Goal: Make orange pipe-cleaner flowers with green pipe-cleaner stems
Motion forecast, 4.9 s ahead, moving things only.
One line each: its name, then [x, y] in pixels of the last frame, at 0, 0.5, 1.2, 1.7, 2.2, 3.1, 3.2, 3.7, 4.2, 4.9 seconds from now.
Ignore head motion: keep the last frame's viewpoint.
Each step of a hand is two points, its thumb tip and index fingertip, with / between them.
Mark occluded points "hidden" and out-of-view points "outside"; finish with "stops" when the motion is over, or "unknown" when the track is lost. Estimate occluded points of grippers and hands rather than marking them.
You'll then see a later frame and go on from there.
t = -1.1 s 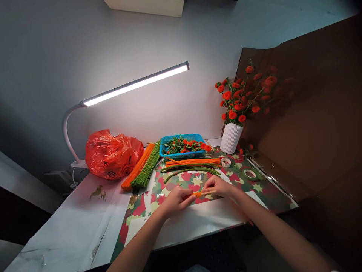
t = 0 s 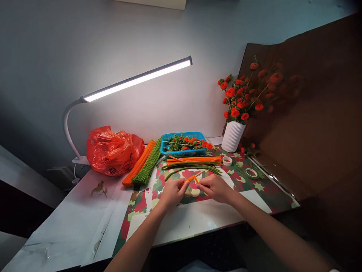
coiled orange pipe cleaner: [192, 178] [196, 182] [195, 180] [195, 179] [200, 183] [196, 179] [196, 180] [198, 186] [194, 178] [197, 185]
thin wooden stick: [194, 177] [197, 181] [197, 178] [197, 178] [199, 183] [198, 177] [199, 177] [202, 184] [196, 176] [198, 184]
left hand: [190, 182]/[182, 192] [192, 186]/[183, 195] [192, 184]/[183, 194] [191, 185]/[183, 194] [194, 188]/[185, 197] [193, 184]/[184, 194] [193, 184]/[185, 194] [196, 190]/[186, 198] [193, 182]/[184, 193] [194, 189]/[187, 197]
right hand: [197, 184]/[208, 193] [199, 182]/[208, 189] [201, 185]/[210, 194] [204, 175]/[212, 185] [206, 173]/[215, 180] [203, 175]/[203, 176] [200, 177]/[201, 179] [204, 184]/[203, 180] [201, 180]/[202, 180] [200, 178]/[199, 176]

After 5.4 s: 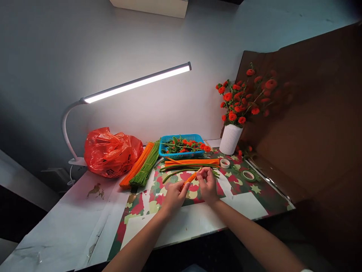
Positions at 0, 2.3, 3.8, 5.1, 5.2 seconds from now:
coiled orange pipe cleaner: [192, 178] [197, 179] [202, 181] stops
thin wooden stick: [195, 175] [197, 172] [203, 173] stops
left hand: [190, 182]/[183, 194] [183, 174]/[188, 177] [182, 179]/[182, 181] [184, 182]/[184, 183] [184, 182]/[184, 183]
right hand: [198, 173]/[201, 176] [197, 170]/[194, 173] [201, 176]/[201, 177] [198, 180]/[197, 183] [198, 180]/[197, 182]

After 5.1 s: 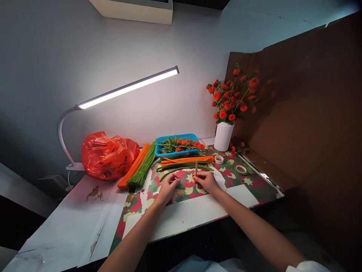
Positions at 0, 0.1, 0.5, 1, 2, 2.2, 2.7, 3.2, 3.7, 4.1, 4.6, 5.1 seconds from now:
coiled orange pipe cleaner: [196, 180] [196, 179] [196, 178] [196, 178] [196, 177] [196, 176] [196, 168] [194, 180] [192, 189] [194, 171] [170, 169] [164, 168]
thin wooden stick: [196, 171] [197, 170] [197, 171] [201, 171] [201, 170] [201, 169] [200, 161] [186, 162] [168, 164] [185, 172] [175, 173] [175, 173]
left hand: [179, 179]/[180, 180] [180, 179]/[180, 180] [193, 174]/[194, 171] [201, 167]/[198, 173] [200, 166]/[198, 172] [200, 164]/[198, 172] [200, 153]/[197, 159] [184, 156]/[186, 161] [159, 150]/[162, 156] [177, 174]/[183, 172] [173, 166]/[176, 167] [167, 165]/[168, 166]
right hand: [193, 176]/[193, 179] [193, 177]/[192, 179] [193, 177]/[193, 179] [193, 176]/[197, 182] [193, 172]/[194, 175] [193, 175]/[193, 171] [204, 162]/[202, 158] [186, 164]/[185, 172] [185, 174]/[185, 183] [196, 159]/[196, 160] [181, 165]/[180, 162] [174, 171]/[174, 170]

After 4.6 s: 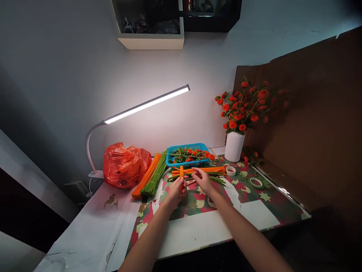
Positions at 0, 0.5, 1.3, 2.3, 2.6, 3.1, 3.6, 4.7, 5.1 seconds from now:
coiled orange pipe cleaner: [182, 178] [175, 178] [170, 180] [173, 180] [175, 182] [176, 177] [177, 177] [176, 181] [178, 178]
green pipe cleaner: hidden hidden [201, 173] [206, 179] [207, 180] [203, 181] [200, 181] [197, 182] [196, 181]
left hand: [184, 176]/[187, 177] [178, 174]/[179, 175] [179, 176]/[176, 175] [184, 179]/[182, 177] [187, 181]/[184, 179] [182, 178]/[181, 177] [180, 178]/[180, 178] [189, 182]/[189, 182] [181, 176]/[182, 175]
right hand: [192, 175]/[191, 172] [185, 181]/[185, 180] [196, 168]/[196, 171] [200, 178]/[200, 183] [195, 181]/[195, 186] [196, 181]/[196, 186] [196, 181]/[196, 186] [193, 183]/[194, 189] [195, 181]/[194, 186]

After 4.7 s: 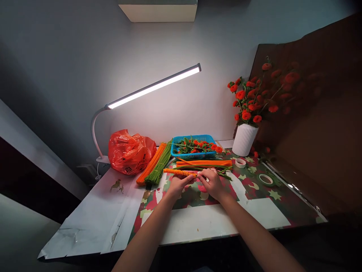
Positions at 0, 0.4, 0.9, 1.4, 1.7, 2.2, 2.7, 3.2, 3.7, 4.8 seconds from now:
left hand: [194, 175]/[194, 174] [185, 168]/[186, 166] [188, 170]/[189, 170] [187, 169]/[188, 169] [186, 169]/[186, 168] [185, 168]/[185, 167] [185, 168]/[185, 168] [184, 167]/[183, 167] [189, 170]/[188, 169] [180, 165]/[182, 165]

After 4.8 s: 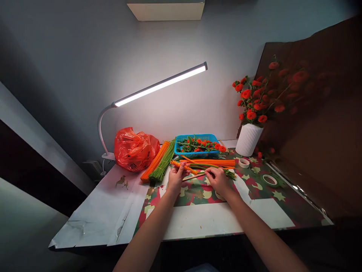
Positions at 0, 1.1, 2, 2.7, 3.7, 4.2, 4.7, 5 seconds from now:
coiled orange pipe cleaner: [184, 168] [189, 168] [197, 193] [204, 197] [210, 199] [204, 199] [206, 201] [209, 204]
green pipe cleaner: [203, 172] [204, 172] [198, 223] [215, 226] [223, 222] [213, 224] [211, 227] [216, 230]
left hand: [184, 163]/[185, 163] [185, 163]/[185, 162] [198, 173]/[198, 172] [201, 177]/[199, 177] [207, 178]/[208, 179] [204, 178]/[203, 179] [205, 180]/[202, 179] [206, 185]/[204, 183]
right hand: [206, 172]/[204, 175] [204, 173]/[203, 176] [202, 169]/[200, 167] [203, 169]/[202, 172] [201, 172]/[201, 174] [206, 171]/[205, 176] [206, 171]/[206, 176] [206, 173]/[205, 179]

